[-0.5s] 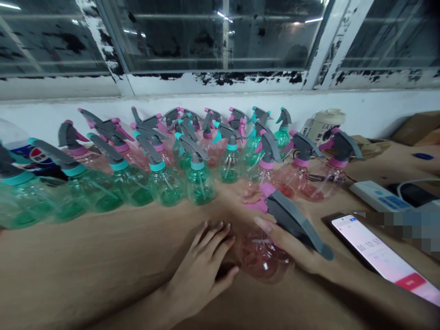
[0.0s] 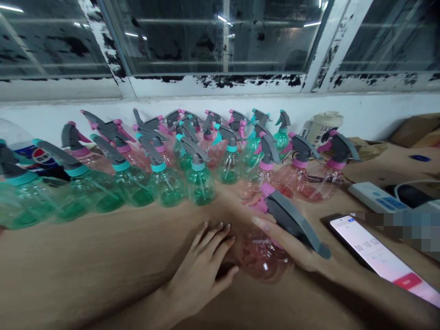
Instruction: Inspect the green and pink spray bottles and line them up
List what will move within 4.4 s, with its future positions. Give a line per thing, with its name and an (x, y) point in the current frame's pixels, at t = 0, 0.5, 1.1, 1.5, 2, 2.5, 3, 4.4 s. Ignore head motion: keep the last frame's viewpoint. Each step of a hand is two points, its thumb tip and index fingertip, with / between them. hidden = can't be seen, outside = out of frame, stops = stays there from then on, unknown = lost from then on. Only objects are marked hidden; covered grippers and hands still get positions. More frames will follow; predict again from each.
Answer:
pink spray bottle: (272, 238) (272, 238) (271, 237) (239, 194) (232, 181) (231, 180) stops
pink spray bottle: (263, 172) (263, 172) (263, 172) (263, 172) (263, 172) (263, 172) (263, 172) (277, 202)

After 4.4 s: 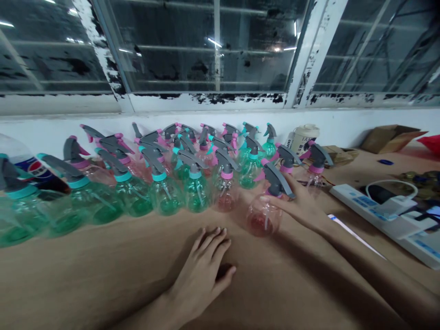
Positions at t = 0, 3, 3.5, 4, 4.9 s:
pink spray bottle: (268, 204) hidden (258, 219) (256, 224) (259, 224)

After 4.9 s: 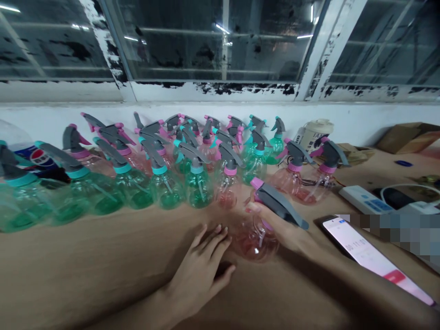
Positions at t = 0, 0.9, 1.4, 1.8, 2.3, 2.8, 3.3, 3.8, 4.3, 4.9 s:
pink spray bottle: (262, 225) (259, 228) (258, 224) (258, 224) (259, 224) (264, 224) (266, 224) (270, 217) (274, 204) (272, 204)
left hand: (232, 267)/(234, 241) (232, 267)/(234, 241) (232, 267)/(234, 242) (230, 267)/(234, 241) (231, 265)/(233, 240) (229, 265)/(233, 239) (229, 265)/(232, 239) (229, 262)/(233, 240) (227, 260)/(233, 239) (224, 258)/(229, 240)
right hand: (248, 206)/(250, 209) (247, 204)/(245, 208) (246, 206)/(245, 204) (246, 204)/(248, 208) (248, 198)/(248, 206) (251, 199)/(250, 207) (252, 202)/(252, 207) (260, 191)/(259, 200) (263, 191)/(265, 192) (274, 212)/(280, 182)

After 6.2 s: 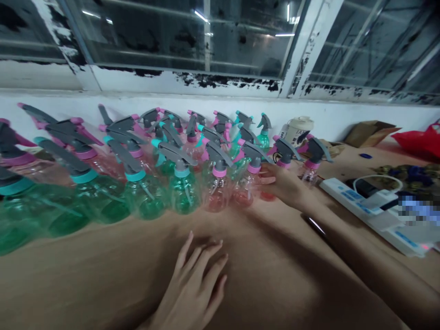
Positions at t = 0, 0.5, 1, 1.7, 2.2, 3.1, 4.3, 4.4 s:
darker pink spray bottle: (277, 172) (277, 172) (277, 172) (288, 188) (307, 223) (284, 239) (265, 229) (264, 228)
left hand: (219, 272)/(231, 259) (224, 272)/(231, 258) (221, 273)/(230, 258) (223, 278)/(231, 259) (224, 278)/(231, 258) (230, 279)/(230, 254) (223, 271)/(227, 248) (223, 271)/(226, 247)
right hand: (258, 185)/(252, 174) (257, 188)/(255, 171) (296, 183)/(294, 180) (287, 189)/(291, 181) (298, 210)/(290, 185) (275, 224)/(273, 228) unknown

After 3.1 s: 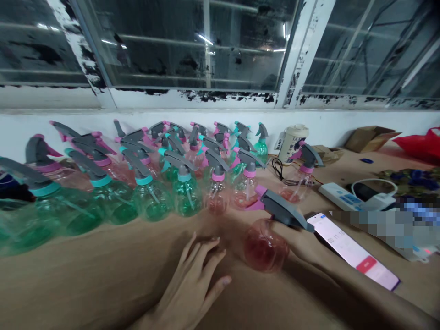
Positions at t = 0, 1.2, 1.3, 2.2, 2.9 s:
darker pink spray bottle: (272, 233) (255, 225) (254, 224) (256, 225) (257, 226)

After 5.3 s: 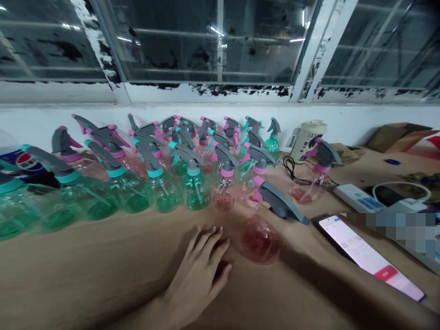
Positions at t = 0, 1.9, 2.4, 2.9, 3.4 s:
darker pink spray bottle: (267, 225) (288, 179) (282, 174) stops
pale pink spray bottle: (315, 177) (315, 177) (315, 177) (315, 175) (357, 187)
left hand: (227, 265)/(231, 244) (226, 263)/(231, 242) (226, 263)/(230, 241) (224, 260)/(228, 237) (224, 258)/(226, 234)
right hand: (253, 204)/(252, 204) (289, 179)/(291, 177) (293, 179)/(291, 169) (312, 179)/(318, 167) (352, 189)/(349, 182)

